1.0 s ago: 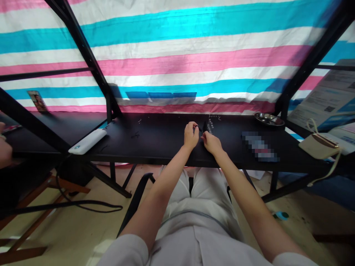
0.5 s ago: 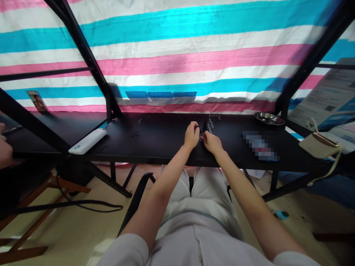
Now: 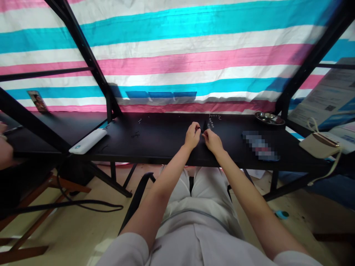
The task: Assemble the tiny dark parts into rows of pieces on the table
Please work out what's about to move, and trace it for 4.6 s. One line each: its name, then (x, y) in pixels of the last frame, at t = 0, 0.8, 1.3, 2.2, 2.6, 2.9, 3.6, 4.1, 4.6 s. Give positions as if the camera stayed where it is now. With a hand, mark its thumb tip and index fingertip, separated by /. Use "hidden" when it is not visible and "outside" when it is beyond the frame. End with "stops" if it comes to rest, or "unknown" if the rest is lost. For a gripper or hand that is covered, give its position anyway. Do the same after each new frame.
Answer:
small black rod: (199, 130) (199, 131) (200, 131) (167, 122) stops
left hand: (199, 129)/(200, 129) (200, 130)/(200, 129) (201, 129)/(200, 126) (169, 124)/(168, 119) (167, 127)/(166, 121) (167, 128)/(166, 122) (167, 129)/(165, 123) (168, 129)/(165, 123) (170, 126)/(162, 116)
right hand: (203, 135)/(203, 135) (203, 134)/(202, 134) (202, 134)/(202, 135) (202, 133)/(202, 134) (207, 130)/(207, 132) (212, 126)/(211, 125) (218, 126)/(217, 127) (218, 128)/(219, 126) (217, 135)/(219, 131)

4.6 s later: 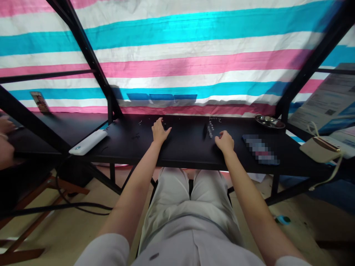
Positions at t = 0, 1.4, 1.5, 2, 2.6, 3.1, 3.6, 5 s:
left hand: (170, 128)/(162, 118) (173, 127)/(172, 128) (173, 127)/(172, 127) (172, 129)/(171, 128) (172, 127)/(171, 126) (171, 130)/(170, 130) (173, 130)/(171, 130) (203, 138)/(208, 129)
right hand: (217, 137)/(219, 134) (210, 138)/(212, 138) stops

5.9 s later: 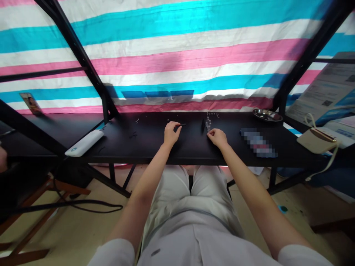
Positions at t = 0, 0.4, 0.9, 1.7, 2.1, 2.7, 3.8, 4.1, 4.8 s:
small black rod: (180, 125) (181, 127) (180, 126) (181, 128) (182, 129) (185, 130) (184, 131) (182, 132) (173, 126)
left hand: (180, 127)/(180, 126) (181, 127)/(181, 127) (178, 127)/(179, 126) (181, 127)/(183, 124) (183, 132)/(185, 122) (183, 129)/(185, 127) (186, 133)/(184, 133) (182, 132)/(180, 133) (175, 128)/(173, 128)
right hand: (208, 134)/(209, 135) (198, 137)/(198, 138) (189, 133)/(189, 133) (189, 133)/(190, 133) (189, 133)/(190, 134) (188, 132)/(188, 132) (186, 134)/(187, 134) stops

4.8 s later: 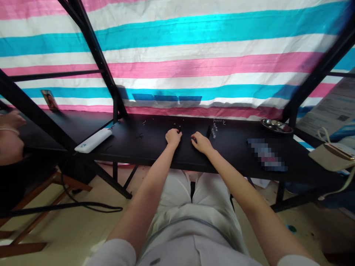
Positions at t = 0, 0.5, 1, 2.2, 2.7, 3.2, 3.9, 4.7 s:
left hand: (181, 132)/(179, 132) (181, 131)/(179, 131) (180, 131)/(179, 130) (195, 134)/(193, 133) (201, 139)/(206, 131) (207, 139)/(210, 131) (203, 134)/(204, 133) (201, 132)/(204, 130)
right hand: (192, 140)/(191, 138) (193, 138)/(190, 138) (217, 127)/(215, 124) (213, 138)/(215, 137) (212, 138)/(212, 138) (212, 137)/(212, 138) (211, 138)/(212, 139) (207, 139)/(208, 139)

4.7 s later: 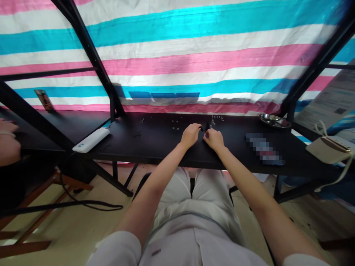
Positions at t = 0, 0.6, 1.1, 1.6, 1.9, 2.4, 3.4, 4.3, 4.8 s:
small black rod: (200, 129) (201, 131) (192, 129) (181, 127) stops
small black rod: hidden hidden hidden hidden hidden hidden hidden (204, 129) (192, 125)
left hand: (199, 129)/(202, 127) (201, 131)/(202, 130) (181, 124)/(182, 122) (171, 124)/(174, 123) (171, 125)/(174, 123) (173, 124)/(176, 123) (196, 131)/(200, 127) (203, 130)/(203, 131) (191, 128)/(192, 126)
right hand: (205, 135)/(206, 136) (200, 136)/(202, 136) (191, 133)/(192, 133) (182, 130)/(182, 130) (181, 130)/(182, 129) (186, 129)/(186, 130) (211, 132)/(214, 131) stops

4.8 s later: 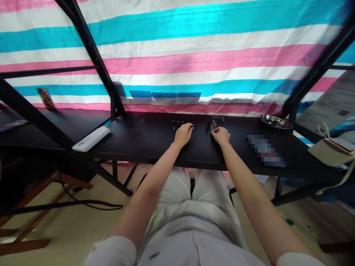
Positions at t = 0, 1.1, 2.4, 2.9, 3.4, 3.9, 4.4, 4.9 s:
small black rod: (193, 126) (192, 126) (197, 128) (197, 129) (199, 131) (198, 132) (197, 132) (189, 128)
left hand: (192, 128)/(193, 127) (191, 128)/(192, 126) (195, 129)/(197, 128) (196, 132)/(199, 123) (197, 134)/(201, 126) (197, 133)/(198, 131) (197, 133)/(197, 131) (178, 122)/(181, 124)
right hand: (212, 132)/(214, 132) (211, 133)/(212, 133) (202, 133)/(203, 135) (201, 134)/(202, 135) (201, 133)/(202, 134) (200, 135)/(201, 135) (198, 135)/(199, 135) (189, 131)/(190, 131)

